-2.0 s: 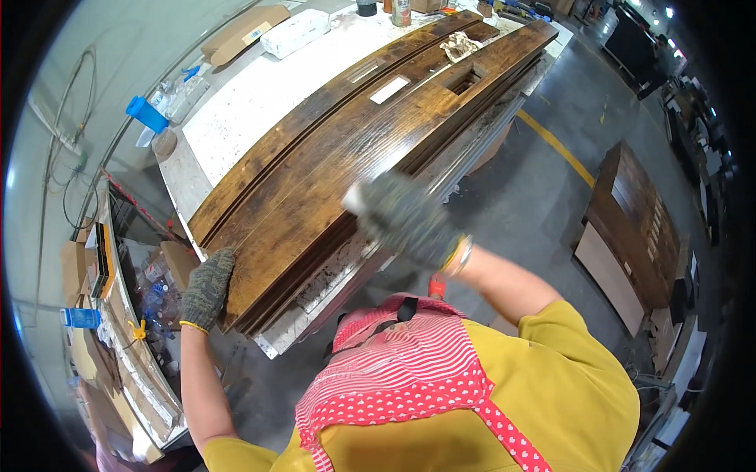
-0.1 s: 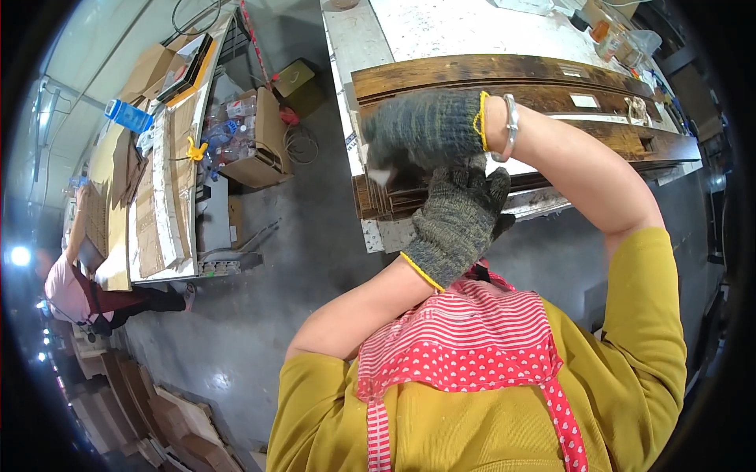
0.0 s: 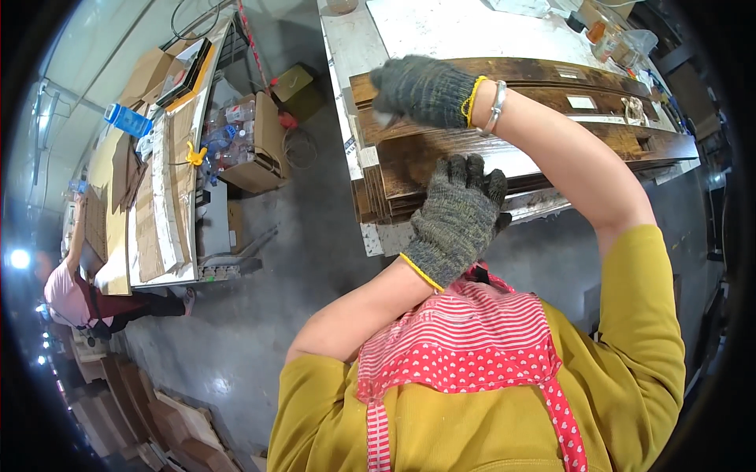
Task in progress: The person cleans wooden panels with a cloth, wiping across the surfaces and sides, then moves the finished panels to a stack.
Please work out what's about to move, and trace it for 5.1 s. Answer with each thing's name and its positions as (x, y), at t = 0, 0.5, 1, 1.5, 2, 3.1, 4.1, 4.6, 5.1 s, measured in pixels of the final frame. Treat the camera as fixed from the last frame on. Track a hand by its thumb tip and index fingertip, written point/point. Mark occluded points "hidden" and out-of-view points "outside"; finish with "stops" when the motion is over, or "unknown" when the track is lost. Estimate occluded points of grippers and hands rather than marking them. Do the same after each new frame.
small white and brown sanding block: (384, 117) (422, 130) (494, 120) (525, 118) (560, 117) (624, 117) (673, 128) (665, 122) (665, 121)
left hand: (502, 215)/(493, 173) (501, 215)/(494, 175) (501, 215)/(483, 175) (483, 204)/(465, 174) (540, 154)/(526, 148) (598, 146)/(592, 139) (614, 142)/(605, 137) (652, 151)/(645, 150) (654, 152)/(647, 149)
right hand: (395, 117)/(379, 110) (421, 133)/(431, 127) (499, 122)/(507, 123) (538, 123)/(542, 126) (570, 122)/(571, 124) (629, 121)/(629, 122) (669, 127)/(669, 128) stops

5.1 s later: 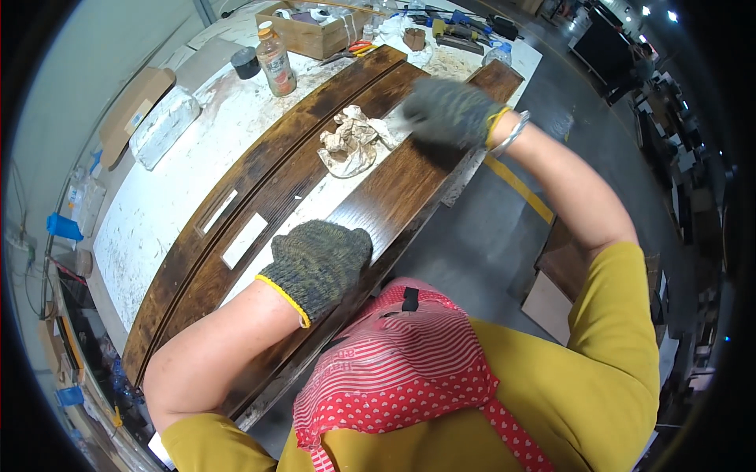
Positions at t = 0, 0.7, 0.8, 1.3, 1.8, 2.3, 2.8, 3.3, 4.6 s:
small white and brown sanding block: (400, 119) (403, 127) (449, 87) (491, 69) (505, 53) (496, 46) (487, 40) (492, 42) (474, 49)
stained white cloth: (352, 142) (352, 142) (352, 142) (352, 142) (352, 142) (352, 142) (356, 140) (479, 75) (447, 100)
long brown wooden panel with slot: (295, 295) (295, 295) (295, 295) (295, 295) (319, 266) (298, 289) stops
left hand: (357, 259)/(348, 254) (353, 260)/(337, 261) (350, 264)/(333, 264) (337, 277)/(323, 274) (329, 275)/(312, 274) (323, 280)/(307, 281) (365, 143)/(364, 130) (472, 73)/(458, 69) (445, 93)/(431, 91)
right hand: (403, 132)/(412, 125) (421, 134)/(424, 129) (458, 95)/(465, 92) (495, 71)/(499, 71) (513, 52)/(504, 47) (492, 51)/(491, 44) (500, 48)/(492, 36) (490, 49)/(490, 42) (476, 48)/(470, 43)

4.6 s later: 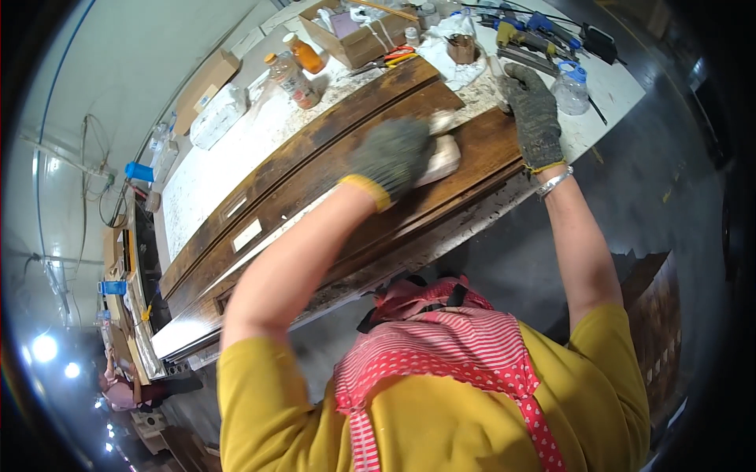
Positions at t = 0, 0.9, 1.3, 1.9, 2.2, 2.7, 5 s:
small white and brown sanding block: (501, 80) (420, 116) (332, 164) (367, 146) (381, 140) (405, 129) (402, 117)
stained white cloth: (438, 151) (331, 216) (222, 292) (169, 319) (207, 304) (178, 295) (177, 330)
left hand: (432, 143)/(423, 135) (322, 217)/(310, 197) (207, 286)/(203, 281) (163, 318)/(164, 316) (194, 300)/(193, 296) (178, 300)/(168, 289) (178, 333)/(174, 331)
right hand: (498, 81)/(501, 70) (418, 122)/(416, 106) (336, 176)/(342, 154) (419, 139)/(412, 114) (430, 139)/(423, 113) (418, 154)/(405, 129) (415, 143)/(407, 116)

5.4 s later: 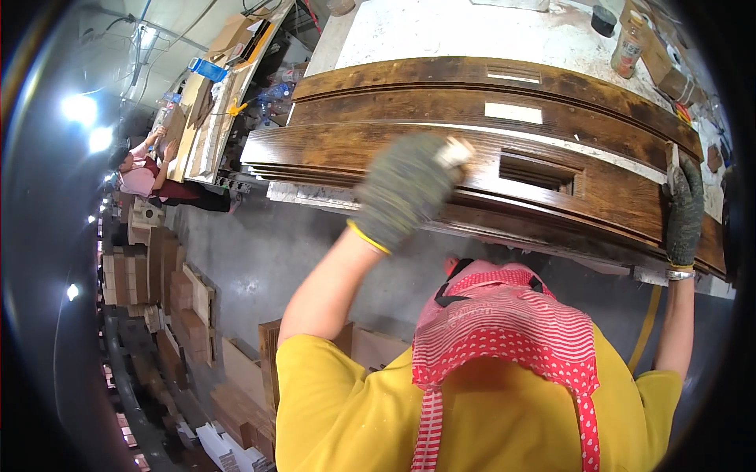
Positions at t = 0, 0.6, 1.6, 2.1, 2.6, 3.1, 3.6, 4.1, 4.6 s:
small white and brown sanding block: (672, 163) (673, 161) (706, 186) (711, 191) (716, 198) (722, 209) hidden hidden hidden
stained white cloth: (452, 155) (510, 218) (522, 184) (502, 185) (603, 217) (712, 275) (698, 261) (713, 254) (508, 116)
left hand: (459, 175)/(447, 151) (501, 221)/(502, 188) (504, 169)/(490, 156) (478, 161)/(459, 154) (588, 187)/(585, 170) (705, 276)/(713, 257) (697, 245)/(697, 228) (713, 203)/(719, 192) (509, 128)/(494, 118)
right hand: (673, 183)/(678, 161) (668, 180)/(678, 156) (714, 195)/(708, 175) (717, 199)/(710, 182) (724, 207)/(717, 188) unknown

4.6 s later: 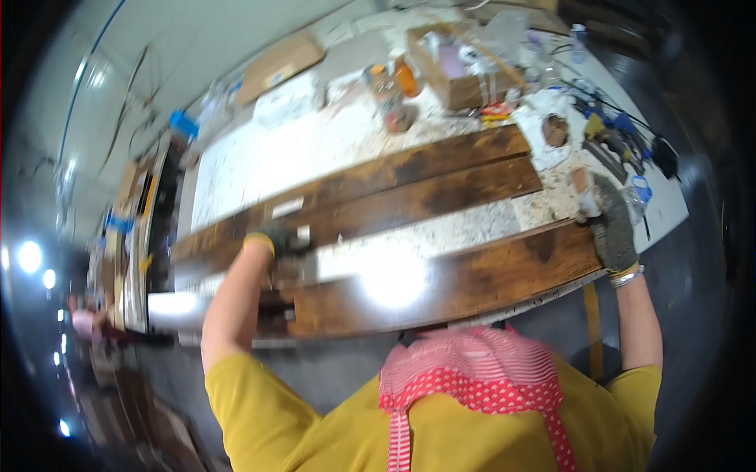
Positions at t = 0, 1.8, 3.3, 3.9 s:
small white and brown sanding block: (585, 192) (569, 209) (582, 206) (611, 187)
stained white cloth: (300, 240) (237, 340) (324, 345) (336, 346)
long brown wooden panel with slot: (305, 232) (303, 324) (306, 310) (326, 294)
left hand: (299, 252)/(293, 244) (221, 311)/(220, 304) (329, 322)/(315, 307) (334, 347)/(342, 324)
right hand: (597, 193)/(589, 178) (582, 221)/(573, 196) (587, 228)/(587, 200) (626, 197)/(608, 181)

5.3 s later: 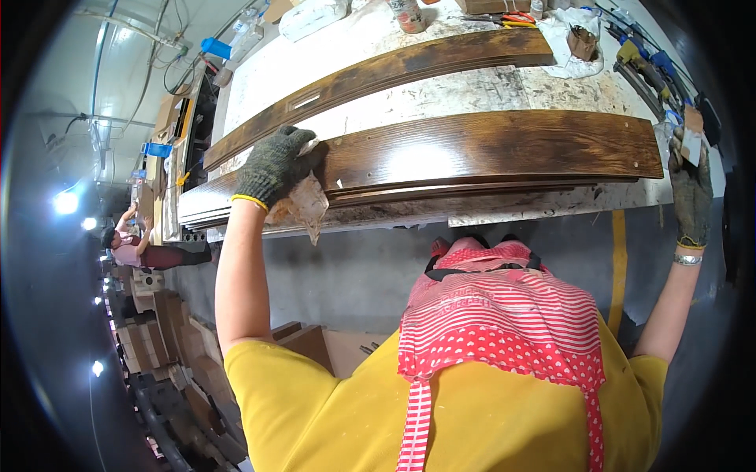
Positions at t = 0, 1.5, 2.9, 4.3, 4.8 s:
small white and brown sanding block: (692, 135) (659, 193) (659, 195) (506, 179) (371, 194)
stained white cloth: (301, 201) (364, 215) (379, 214) (245, 209) (249, 208)
long brown wooden panel with slot: (317, 162) (386, 152) (342, 158) (302, 171) (305, 171)
left hand: (317, 164)/(311, 141) (383, 190)/(384, 120) (400, 184)/(400, 127) (245, 175)/(238, 165) (256, 186)/(252, 162)
right hand: (682, 161)/(687, 132) (651, 207)/(667, 181) (651, 200)/(671, 185) (495, 186)/(511, 165) (372, 204)/(369, 185)

